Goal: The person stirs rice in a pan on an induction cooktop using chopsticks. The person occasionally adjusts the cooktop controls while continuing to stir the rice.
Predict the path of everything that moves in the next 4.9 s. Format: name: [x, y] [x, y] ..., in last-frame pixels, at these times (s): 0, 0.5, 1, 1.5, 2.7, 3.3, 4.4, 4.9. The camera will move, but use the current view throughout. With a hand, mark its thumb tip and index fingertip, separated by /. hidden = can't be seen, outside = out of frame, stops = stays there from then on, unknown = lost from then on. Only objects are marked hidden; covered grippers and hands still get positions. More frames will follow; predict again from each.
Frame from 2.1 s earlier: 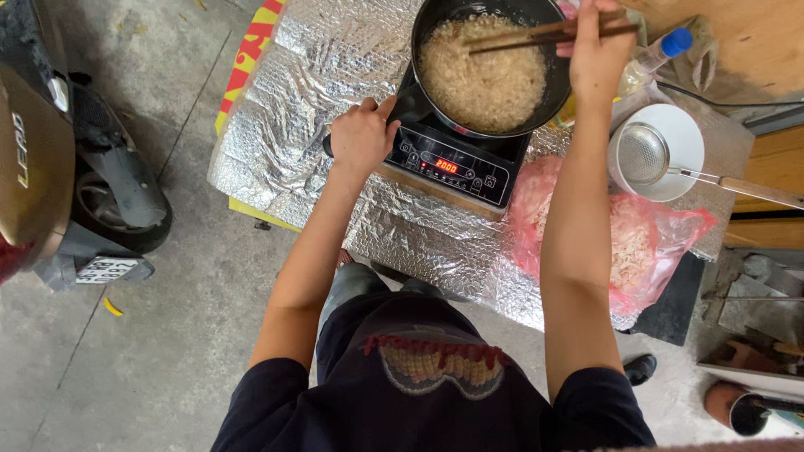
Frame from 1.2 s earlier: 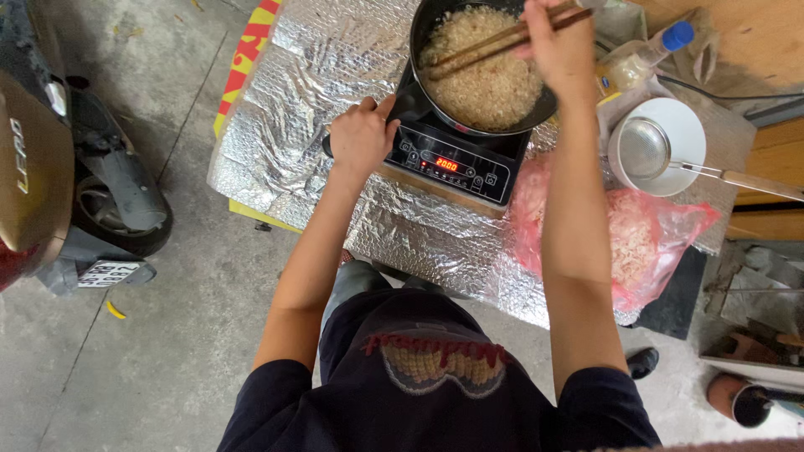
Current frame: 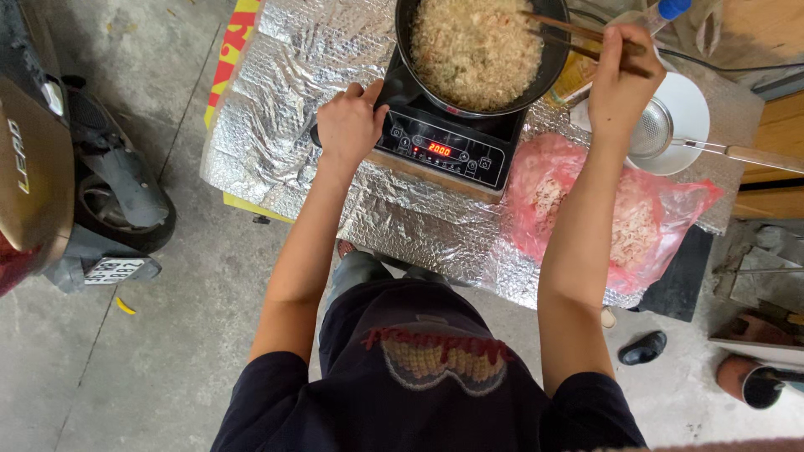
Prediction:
pair of brown wooden chopsticks: [587, 43] [549, 80] [587, 52] [550, 79] [521, 61] [568, 48] [548, 70] [576, 65]
right hand: [610, 34]/[607, 37] [589, 47]/[580, 56] [605, 33]/[604, 35] [587, 54]/[581, 61] [537, 53]/[539, 54] [594, 30]/[592, 36] [569, 60]/[567, 62] [601, 64]/[598, 64]

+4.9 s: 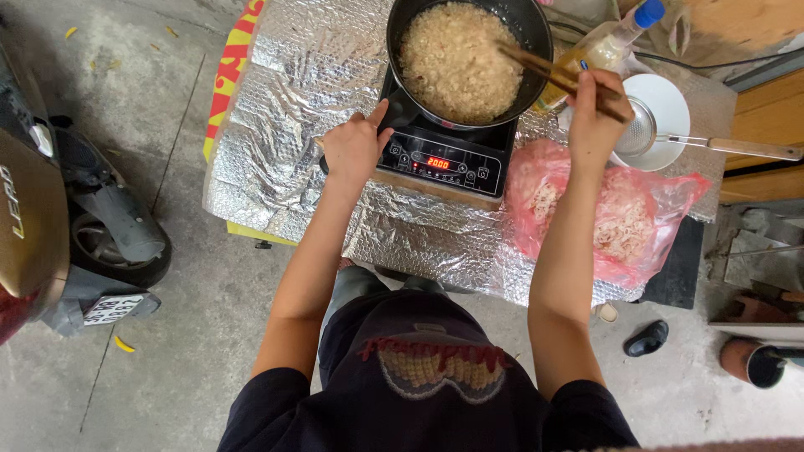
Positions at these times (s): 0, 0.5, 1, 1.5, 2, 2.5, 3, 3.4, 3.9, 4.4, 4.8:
pair of brown wooden chopsticks: [562, 79] [496, 87] [534, 37] [507, 14] [479, 3] [551, 23] [521, 81] [569, 64] [561, 90] [508, 101] [571, 89]
right hand: [585, 77]/[582, 77] [518, 83]/[512, 80] [544, 31]/[543, 34] outside outside [566, 2]/[563, 9] [533, 57]/[528, 65] [583, 54]/[579, 55] [574, 75]/[570, 79] [527, 86]/[524, 88] [587, 64]/[582, 72]

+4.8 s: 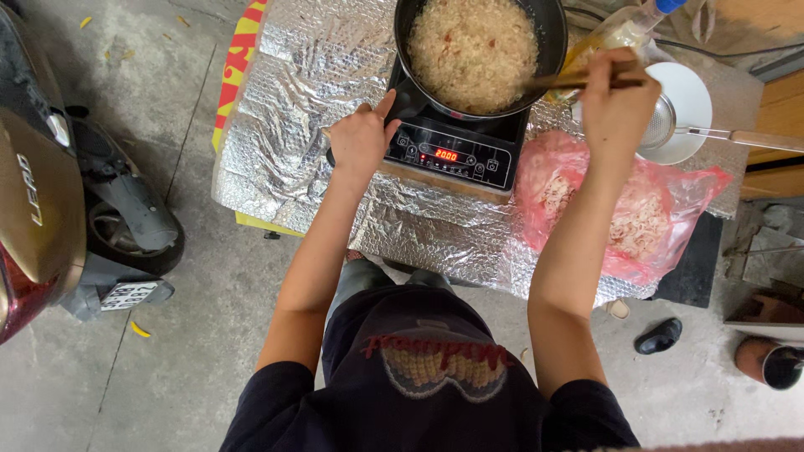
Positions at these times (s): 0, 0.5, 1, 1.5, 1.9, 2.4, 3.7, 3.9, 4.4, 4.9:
pair of brown wooden chopsticks: [582, 79] [525, 82] [548, 71] [548, 56] [525, 54] [538, 30] outside [549, 11] [531, 37] [541, 3]
left hand: [396, 124]/[389, 91] [395, 124]/[389, 90] [398, 124]/[390, 90] [392, 120]/[386, 88] [392, 125]/[385, 90] [393, 126]/[386, 91] [363, 138]/[370, 94] [366, 137]/[376, 93] [389, 148]/[401, 113] [405, 154]/[410, 119]
right hand: [599, 52]/[594, 62] [560, 66]/[553, 69] [572, 64]/[567, 63] [585, 43]/[571, 46] [551, 46]/[550, 44] [577, 8]/[571, 12] outside [556, 2]/[555, 2] [547, 6]/[542, 11] outside

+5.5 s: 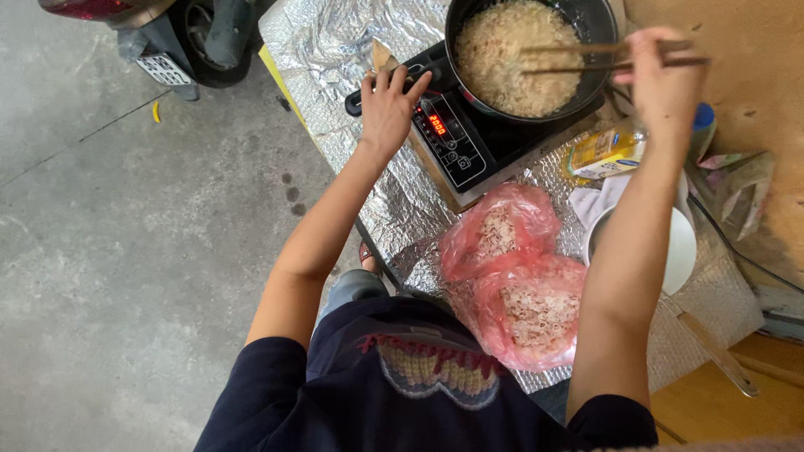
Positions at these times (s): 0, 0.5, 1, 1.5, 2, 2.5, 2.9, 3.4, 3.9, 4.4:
pair of brown wooden chopsticks: [611, 58] [606, 66] [643, 55] [611, 75] [615, 67] [637, 49] [566, 74] [572, 44] [583, 55] [637, 57]
right hand: [642, 37]/[633, 36] [627, 45]/[619, 50] [662, 48]/[659, 48] [645, 45]/[634, 51] [637, 47]/[629, 49] [665, 32]/[654, 48] [566, 76]/[566, 69] [584, 39]/[581, 39] [598, 45]/[593, 51] [654, 53]/[648, 54]

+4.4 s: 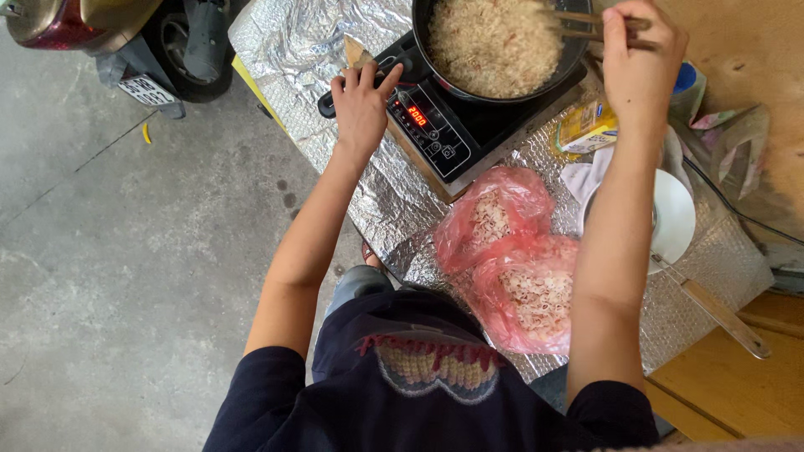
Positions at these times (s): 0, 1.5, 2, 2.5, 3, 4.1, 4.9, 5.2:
pair of brown wooden chopsticks: [598, 28] [532, 62] [564, 43] [594, 46] [560, 47] [531, 51] [539, 42] [525, 63]
right hand: [615, 22]/[609, 23] [555, 42]/[552, 42] [570, 34]/[571, 37] [626, 7]/[620, 17] [574, 18]/[573, 34] [547, 11]/[551, 34] outside/[559, 27] [553, 35]/[550, 54]

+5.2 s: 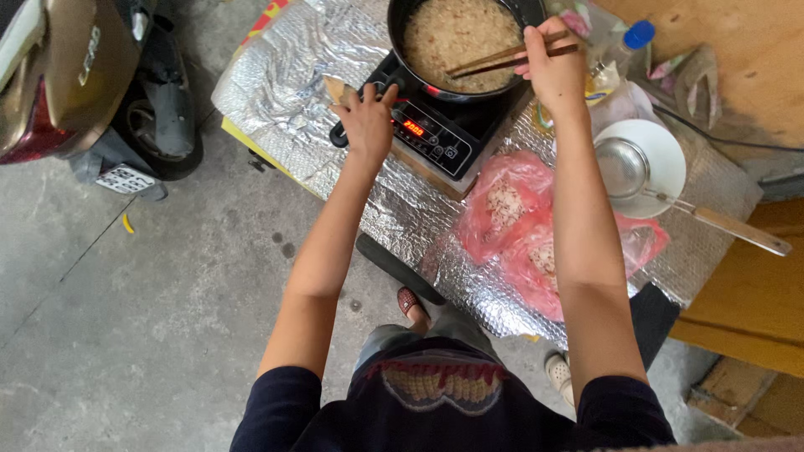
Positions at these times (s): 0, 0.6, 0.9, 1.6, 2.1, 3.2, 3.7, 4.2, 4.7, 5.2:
pair of brown wooden chopsticks: [513, 56] [521, 63] [510, 63] [532, 63] [551, 72] hidden [499, 81] [465, 91] [461, 73] [471, 99]
left hand: [377, 113]/[394, 85] [381, 106]/[393, 82] [380, 110]/[393, 83] [381, 112]/[397, 84] [379, 114]/[395, 91] [682, 295]/[732, 290] [491, 340]/[503, 331] [453, 225]/[469, 209] [373, 289]/[381, 276] [385, 275]/[391, 263]
right hand: [531, 28]/[531, 44] [532, 37]/[536, 48] [516, 38]/[522, 50] [532, 44]/[541, 50] [551, 51]/[555, 52] [493, 85]/[497, 81] [494, 82]/[493, 80] [458, 96]/[457, 92] [443, 86]/[448, 82] [470, 96]/[467, 93]

